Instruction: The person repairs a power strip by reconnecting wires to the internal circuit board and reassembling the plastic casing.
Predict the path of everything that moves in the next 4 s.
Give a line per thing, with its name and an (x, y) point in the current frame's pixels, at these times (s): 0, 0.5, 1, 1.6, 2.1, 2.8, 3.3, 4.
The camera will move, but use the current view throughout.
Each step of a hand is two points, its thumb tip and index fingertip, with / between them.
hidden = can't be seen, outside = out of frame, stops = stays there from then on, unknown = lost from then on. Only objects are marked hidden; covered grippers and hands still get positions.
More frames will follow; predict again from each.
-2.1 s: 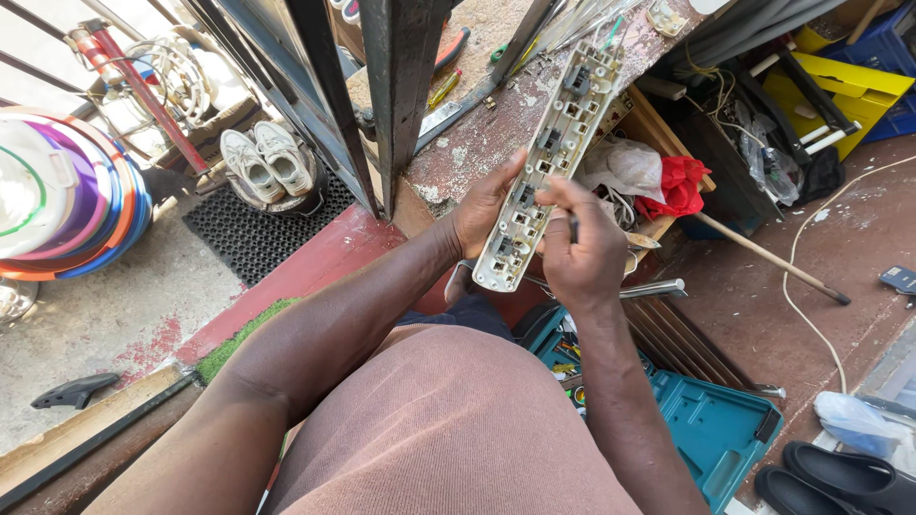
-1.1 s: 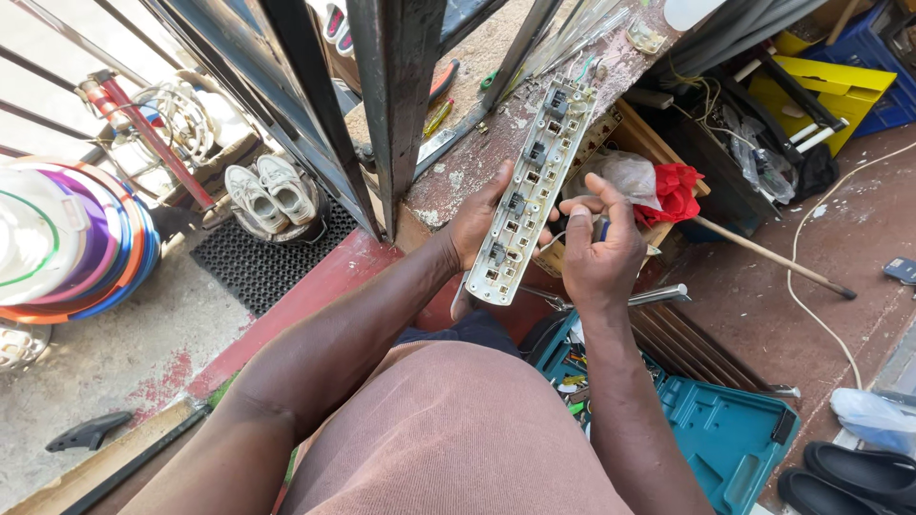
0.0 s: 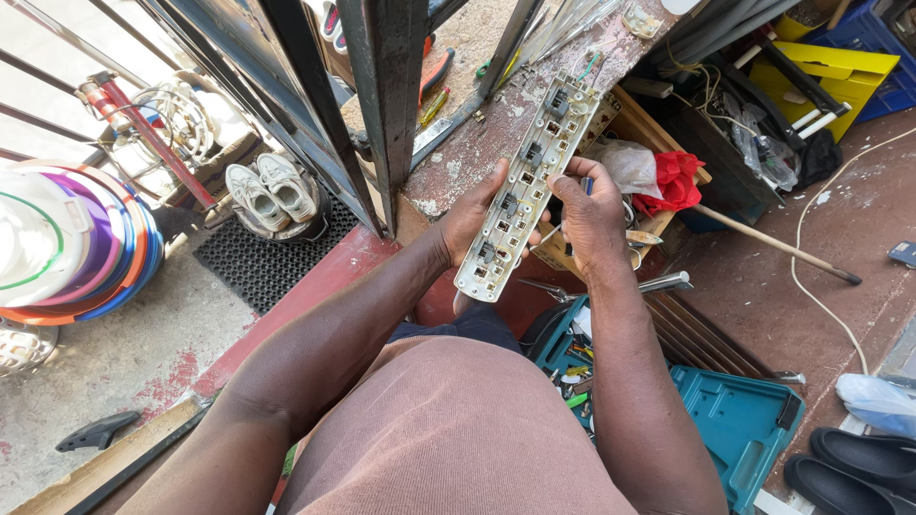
power strip base with exposed contacts: (527, 187) (528, 189) (537, 188) (521, 190) (518, 191) (515, 195) (511, 201) (510, 206)
left hand: (496, 162)/(546, 190) (497, 165)/(545, 194) (511, 167)/(548, 202) (525, 171)/(535, 177) (524, 168)/(529, 176) (525, 174)/(526, 180) (525, 181)/(519, 186) (521, 186)/(521, 198)
right hand: (555, 179)/(561, 166) (552, 184)/(559, 169) (555, 184)/(559, 172) (538, 189)/(547, 172) (551, 174)/(550, 163) (564, 143)/(557, 137) (590, 115)/(575, 108) (592, 108)/(577, 111)

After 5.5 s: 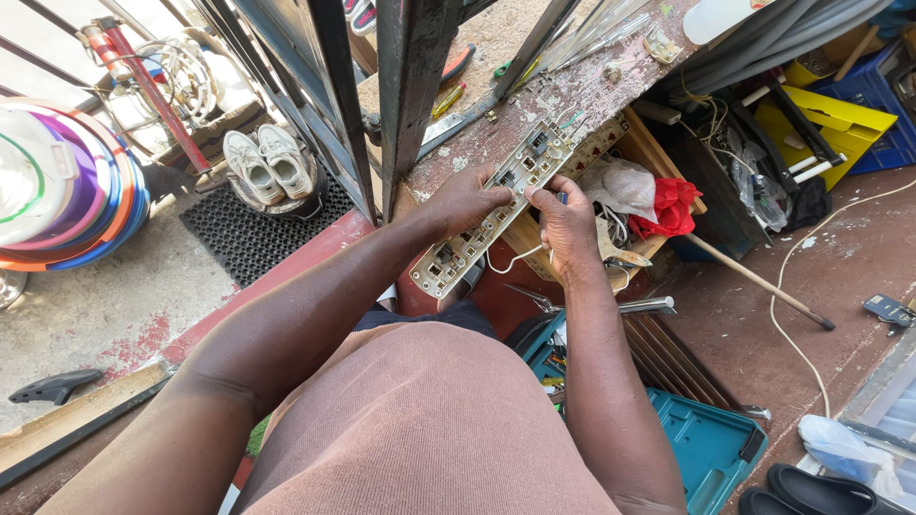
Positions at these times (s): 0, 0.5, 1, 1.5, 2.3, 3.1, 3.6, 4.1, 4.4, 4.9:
power strip base with exposed contacts: (492, 209) (496, 205) (486, 202) (513, 168) (529, 151) (518, 158) (514, 159) (513, 159) (517, 153) (513, 151)
dark blue-handled screwdriver: (561, 199) (577, 197) (585, 194) (598, 156) (616, 105) (609, 112) (607, 109) (613, 110) (616, 120) (609, 124)
left hand: (511, 197)/(508, 196) (511, 194)/(510, 197) (506, 191)/(503, 193) (539, 184)/(514, 151) (534, 178)/(519, 106) (523, 188)/(506, 119) (511, 192)/(493, 121) (495, 201)/(478, 135) (498, 195)/(481, 129) (468, 214)/(439, 153)
right hand: (531, 191)/(538, 182) (550, 184)/(555, 176) (561, 178)/(560, 170) (594, 135)/(588, 130) (595, 98)/(590, 99) (587, 106)/(585, 108) (595, 108)/(582, 98) (601, 109)/(591, 98) (599, 114)/(595, 108) (588, 114)/(586, 108)

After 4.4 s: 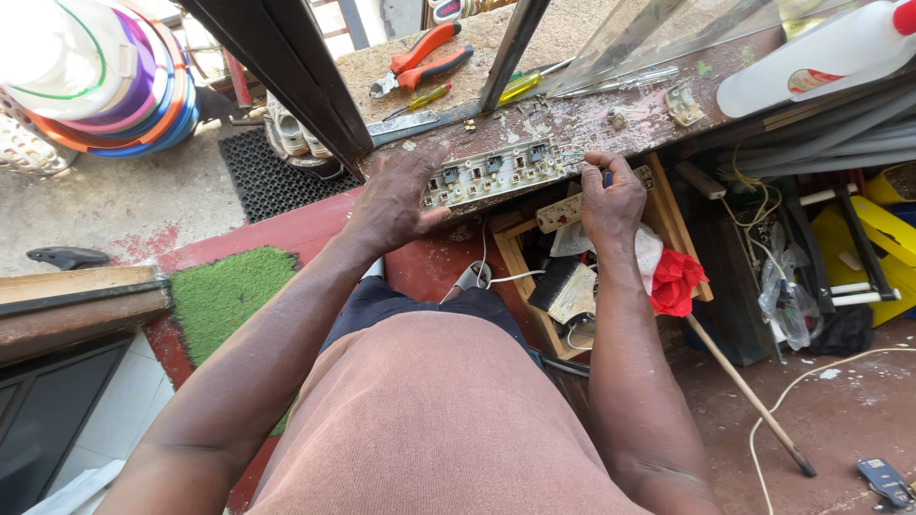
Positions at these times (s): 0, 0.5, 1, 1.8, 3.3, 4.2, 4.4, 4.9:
power strip base with exposed contacts: (467, 180) (450, 177) (438, 173) (415, 165) (434, 155) (478, 142) (479, 143) (472, 147)
dark blue-handled screwdriver: (607, 179) (590, 181) (472, 206) hidden (584, 176) (590, 172) stops
left hand: (447, 216)/(444, 142) (399, 226)/(380, 153) (361, 216)/(345, 172) (340, 185)/(344, 179) (517, 179)/(524, 113) (525, 184)/(539, 121) stops
right hand: (589, 166)/(589, 158) (571, 162)/(572, 156) (444, 192)/(451, 184) (512, 197)/(499, 222) (561, 157)/(559, 156) (569, 169)/(567, 168) (570, 170)/(568, 169) (572, 170)/(563, 159)

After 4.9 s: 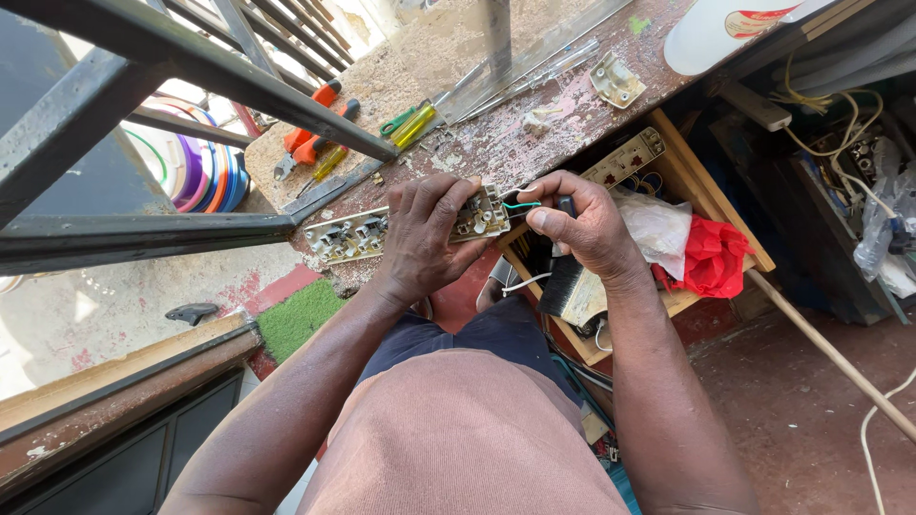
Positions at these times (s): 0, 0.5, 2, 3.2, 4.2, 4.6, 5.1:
power strip base with exposed contacts: (405, 227) (403, 227) (378, 225) stops
power strip cover with red switches: (615, 164) (615, 164) (615, 164) (615, 164) (615, 164) (612, 186) (547, 240)
dark blue-handled screwdriver: (564, 206) (558, 194) (607, 261) hidden hidden hidden (521, 329)
left hand: (491, 241)/(476, 183) (491, 238)/(480, 174) (436, 233)/(443, 234) (410, 295)/(424, 273) (474, 301)/(483, 271) (454, 315)/(469, 291) (463, 305)/(480, 258)
right hand: (535, 215)/(528, 199) (524, 192)/(518, 187) (679, 192)/(661, 191) (576, 229)/(577, 230) (564, 216)/(557, 218) (581, 218)/(578, 220) (536, 262)/(533, 259)

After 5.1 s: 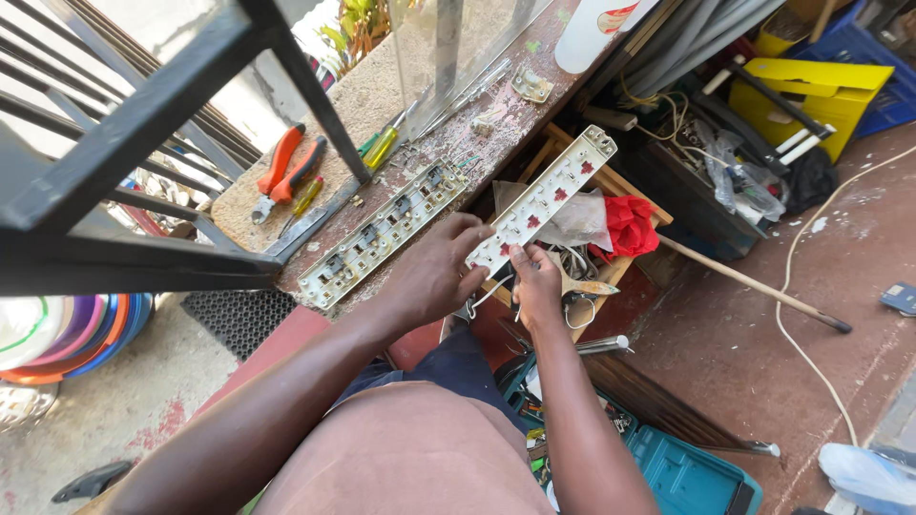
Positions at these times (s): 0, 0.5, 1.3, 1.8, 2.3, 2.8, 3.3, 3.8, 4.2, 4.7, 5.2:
power strip cover with red switches: (541, 202) (512, 190) (434, 244) (419, 240) (416, 240) (419, 244) (417, 240) (426, 226) (409, 209) (405, 214) (402, 203)
dark blue-handled screwdriver: (518, 313) (475, 333) (521, 262) (533, 241) (540, 233) (548, 230) (547, 228) (549, 230) hidden hidden hidden
left hand: (485, 274)/(490, 230) (436, 293)/(436, 216) (358, 336)/(362, 260) (341, 331)/(336, 254) (344, 319)/(322, 257) (348, 322)/(336, 276) (344, 323)/(325, 279) (325, 301)/(338, 278) (295, 264)/(330, 261) (284, 258)/(323, 252) (285, 259)/(308, 245)
right hand: (517, 249)/(511, 251) (462, 264)/(464, 255) (521, 189)/(521, 157) (522, 202)/(497, 154) (523, 203)/(503, 156) (524, 200)/(505, 169) (518, 193)/(504, 162) (510, 168)/(501, 154) (494, 147)/(491, 143) (484, 152)/(483, 148) (480, 140)/(480, 143)

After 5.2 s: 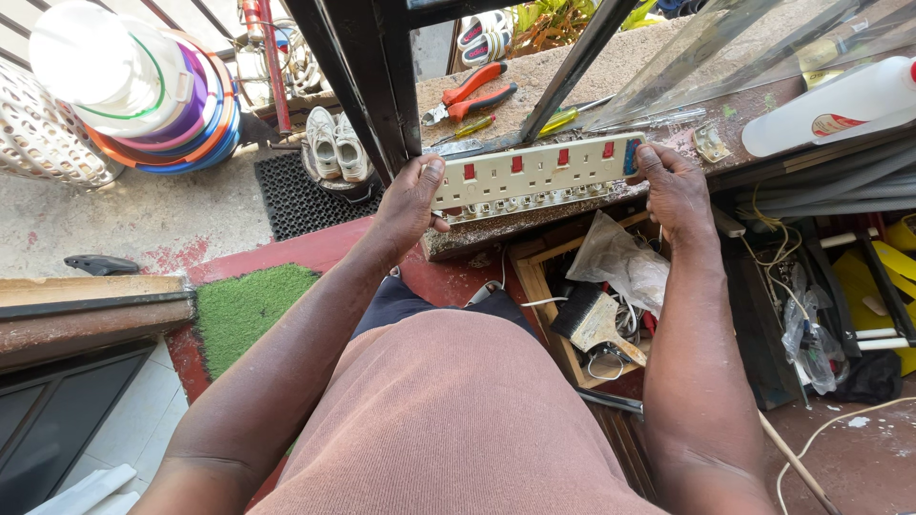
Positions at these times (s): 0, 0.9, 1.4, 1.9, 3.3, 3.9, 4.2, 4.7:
power strip cover with red switches: (537, 172) (525, 176) (518, 185) (548, 192) (633, 177) (637, 164) (627, 165) (623, 167)
dark blue-handled screwdriver: hidden hidden hidden (663, 222) (628, 236) (627, 219) (618, 219) (617, 220)
left hand: (435, 160)/(446, 162) (431, 219)/(417, 159) (428, 232)/(416, 175) (443, 220)/(448, 208) (515, 233)/(528, 219) (439, 177)/(441, 173) (451, 178)/(448, 182) (446, 178)/(446, 176)
right hand: (643, 150)/(635, 154) (629, 151)/(626, 151) (621, 158)/(620, 157) (665, 185)/(648, 153) (685, 186)/(618, 166) (691, 168)/(630, 145) (678, 164)/(611, 145) (676, 165)/(616, 145)

